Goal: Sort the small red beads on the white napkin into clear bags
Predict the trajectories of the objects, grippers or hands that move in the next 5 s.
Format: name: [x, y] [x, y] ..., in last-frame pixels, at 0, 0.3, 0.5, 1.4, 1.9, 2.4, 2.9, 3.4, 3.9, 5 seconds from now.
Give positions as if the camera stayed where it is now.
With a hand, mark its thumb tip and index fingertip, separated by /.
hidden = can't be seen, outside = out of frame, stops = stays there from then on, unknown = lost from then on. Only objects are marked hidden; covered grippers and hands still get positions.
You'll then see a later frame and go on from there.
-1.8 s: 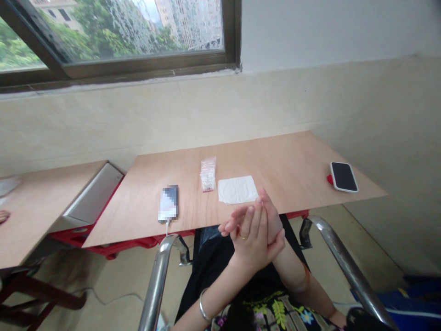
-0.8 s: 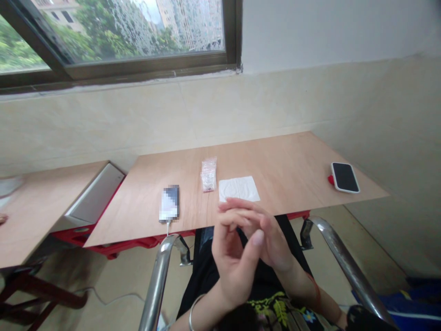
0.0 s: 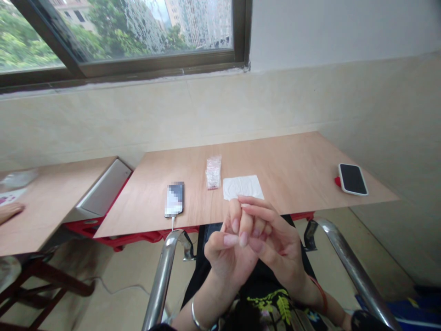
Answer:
left hand: [239, 239]/[232, 233] [236, 237]/[233, 234] [237, 240]/[233, 237] [258, 240]/[245, 248] [260, 244]/[252, 253] [262, 249]/[252, 253] [260, 244]/[248, 252] [261, 247]/[252, 252] unknown
right hand: [249, 245]/[246, 212] [248, 249]/[246, 212] [248, 250]/[246, 213] [260, 245]/[255, 225] [267, 244]/[260, 229] [271, 249]/[259, 234] [270, 249]/[259, 233] [270, 248]/[260, 233] [278, 244]/[293, 247] [282, 251]/[304, 306]

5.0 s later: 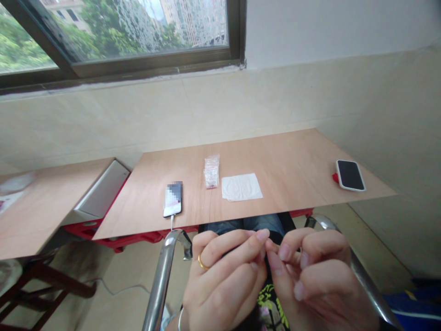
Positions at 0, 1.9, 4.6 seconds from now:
left hand: [253, 249]/[264, 275] [250, 250]/[263, 282] [247, 251]/[260, 267]
right hand: [276, 249]/[297, 303] [271, 254]/[300, 297] [278, 257]/[294, 275]

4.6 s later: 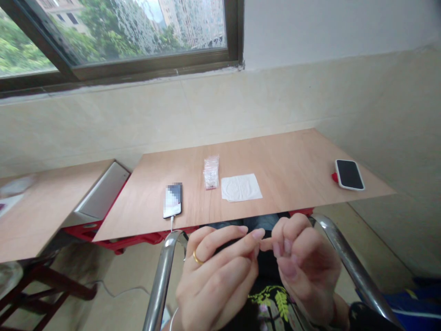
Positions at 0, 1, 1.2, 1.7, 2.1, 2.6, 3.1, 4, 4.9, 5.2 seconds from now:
small clear zip bag: [212, 177] [212, 177] [212, 177] [212, 177] [212, 177] [212, 177] [209, 175] [242, 191] stops
left hand: [245, 251]/[258, 266] [222, 289]/[233, 278] [223, 296]/[233, 284] [218, 287]/[227, 273] [214, 244]/[221, 247] [201, 181]/[203, 179] [208, 176]/[205, 173] [240, 200]/[245, 191] [244, 192]/[245, 190] [238, 188]/[242, 191]
right hand: [276, 256]/[292, 274] [243, 247]/[232, 254] [239, 248]/[229, 259] [241, 252]/[237, 263] [241, 247]/[243, 259] [227, 203]/[225, 207] [239, 184]/[236, 186] [248, 186]/[246, 187] [246, 189]/[243, 192] [243, 189]/[241, 193]

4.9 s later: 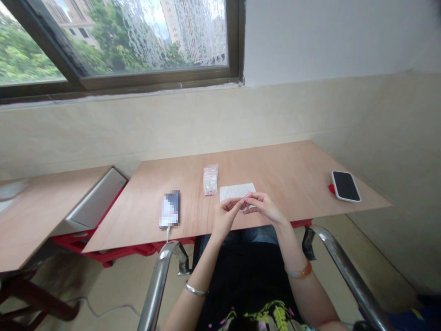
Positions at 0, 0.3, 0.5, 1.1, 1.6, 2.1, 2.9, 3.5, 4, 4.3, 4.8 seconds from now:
small clear zip bag: [245, 205] [243, 205] [243, 205] [233, 207] [240, 202] [241, 203] [248, 186] [263, 174] stops
left hand: [243, 202]/[245, 200] [238, 198]/[242, 201] [243, 201]/[244, 203] [231, 197]/[232, 199] [239, 207]/[241, 199] [238, 205]/[244, 202] [242, 193]/[248, 195] [242, 190]/[242, 194] [242, 192]/[241, 192] [243, 192]/[242, 193] [216, 178]/[205, 178]
right hand: [246, 199]/[243, 203] [243, 199]/[240, 204] [244, 197]/[242, 204] [233, 203]/[236, 212] [237, 204]/[240, 210] [245, 193]/[244, 194] [240, 186]/[258, 170] [257, 171]/[266, 163] [258, 175]/[263, 169] stops

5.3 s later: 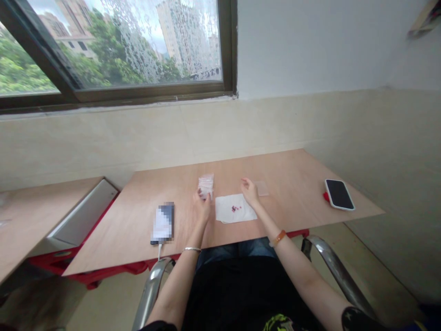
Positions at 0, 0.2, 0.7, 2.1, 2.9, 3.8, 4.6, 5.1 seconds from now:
small clear zip bag: [206, 190] [216, 194] [223, 199] [230, 207] [236, 208] [240, 204] [246, 195] [245, 193]
left hand: [208, 193]/[201, 188] [219, 197]/[216, 188] [229, 205]/[224, 187] [228, 202]/[230, 205] [237, 201]/[237, 208] [238, 207]/[243, 199] [242, 199]/[249, 194] [241, 200]/[246, 201]
right hand: [241, 183]/[240, 180] [226, 190]/[225, 190] [228, 195]/[231, 199] [232, 201]/[232, 208] [239, 201]/[238, 210] [247, 197]/[244, 198] [238, 196]/[256, 181] [241, 191]/[249, 177]

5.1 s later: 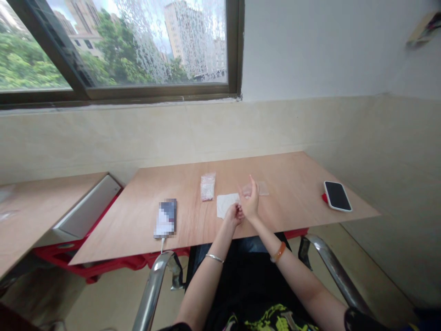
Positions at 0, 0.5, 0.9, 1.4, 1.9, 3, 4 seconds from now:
small clear zip bag: [247, 190] [260, 185] stops
small clear zip bag: [207, 189] [207, 189] [207, 189] [207, 189] [207, 187] [212, 182] [246, 197]
left hand: [242, 198]/[247, 200] [231, 197]/[233, 205] [233, 201]/[233, 203] [233, 201]/[234, 203] [210, 192]/[210, 188] [214, 189]/[214, 189] [248, 196]/[249, 196]
right hand: [243, 189]/[251, 176] [256, 184]/[262, 177] [255, 186]/[260, 180] [255, 187]/[260, 181] [255, 187]/[259, 181] [232, 188]/[229, 192] [246, 190]/[249, 199]

